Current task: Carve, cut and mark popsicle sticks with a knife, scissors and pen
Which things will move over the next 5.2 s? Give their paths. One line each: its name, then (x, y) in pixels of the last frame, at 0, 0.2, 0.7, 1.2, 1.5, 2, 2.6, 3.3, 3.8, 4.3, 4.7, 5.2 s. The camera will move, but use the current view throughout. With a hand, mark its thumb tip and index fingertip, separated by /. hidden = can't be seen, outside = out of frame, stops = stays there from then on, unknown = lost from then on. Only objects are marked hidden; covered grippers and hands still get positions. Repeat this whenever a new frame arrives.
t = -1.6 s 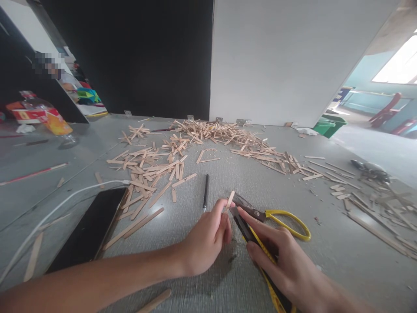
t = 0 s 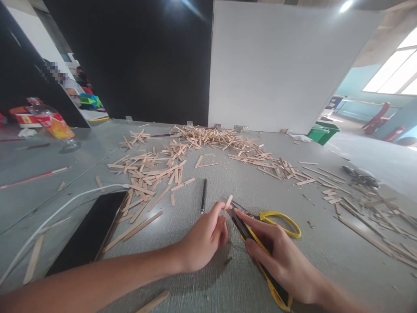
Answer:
yellow and black utility knife: (258, 252) (258, 252) (258, 255) (263, 258) (266, 257) (264, 257) (259, 245) (260, 245) (267, 253) (261, 240) (261, 236) (259, 236)
left hand: (230, 217)/(235, 215) (229, 217)/(234, 214) (228, 220)/(233, 218) (229, 225)/(232, 225) (231, 223)/(232, 226) (233, 220)/(234, 223) (235, 220)/(236, 222) (231, 217)/(236, 218) (231, 218)/(234, 223) (230, 214)/(231, 217) (228, 213)/(230, 218) (219, 205)/(223, 216)
right hand: (246, 238)/(234, 207) (247, 239)/(234, 208) (245, 240)/(231, 212) (248, 241)/(232, 213) (249, 241)/(231, 217) (251, 246)/(230, 212) (251, 244)/(228, 219) (249, 245)/(228, 218) (251, 242)/(235, 212) (252, 240)/(236, 207) (251, 218)/(244, 200) (250, 219)/(243, 203)

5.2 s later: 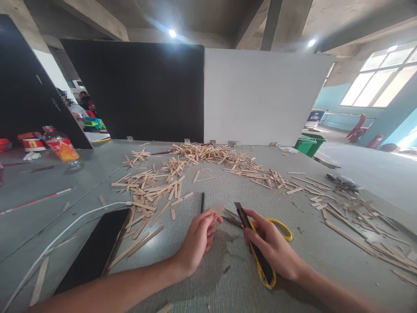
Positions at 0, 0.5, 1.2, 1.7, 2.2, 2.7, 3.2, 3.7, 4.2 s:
yellow and black utility knife: (254, 243) (254, 242) (253, 258) (251, 257) (250, 263) (250, 264) (248, 262) (248, 262) (246, 258)
left hand: (217, 216)/(221, 225) (221, 218)/(221, 228) (223, 217)/(224, 216) (224, 219)/(227, 217) (222, 224)/(226, 219) (223, 223)/(227, 220) (222, 223)/(226, 220) (223, 221)/(226, 219) (219, 218)/(225, 215)
right hand: (244, 227)/(239, 213) (245, 227)/(239, 212) (242, 244)/(231, 219) (241, 245)/(229, 220) (238, 247)/(229, 224) (237, 248)/(229, 224) (237, 247)/(229, 222) stops

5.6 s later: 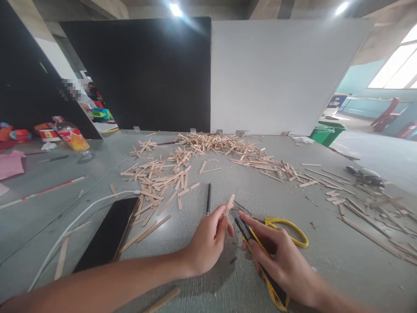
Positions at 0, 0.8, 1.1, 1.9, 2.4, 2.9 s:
short wooden popsicle stick: (229, 205) (233, 206) (233, 209) (232, 211) (237, 192) (224, 182)
yellow and black utility knife: (259, 256) (263, 254) (262, 259) (273, 272) (268, 291) (256, 288)
left hand: (233, 216)/(237, 212) (230, 220)/(236, 216) (230, 225)/(236, 223) (233, 218)/(237, 226) (227, 197)/(235, 197) (237, 204)/(249, 218)
right hand: (249, 240)/(238, 212) (247, 242)/(236, 214) (247, 243)/(236, 218) (260, 245)/(248, 215) (262, 256)/(246, 240) (293, 252)/(278, 240)

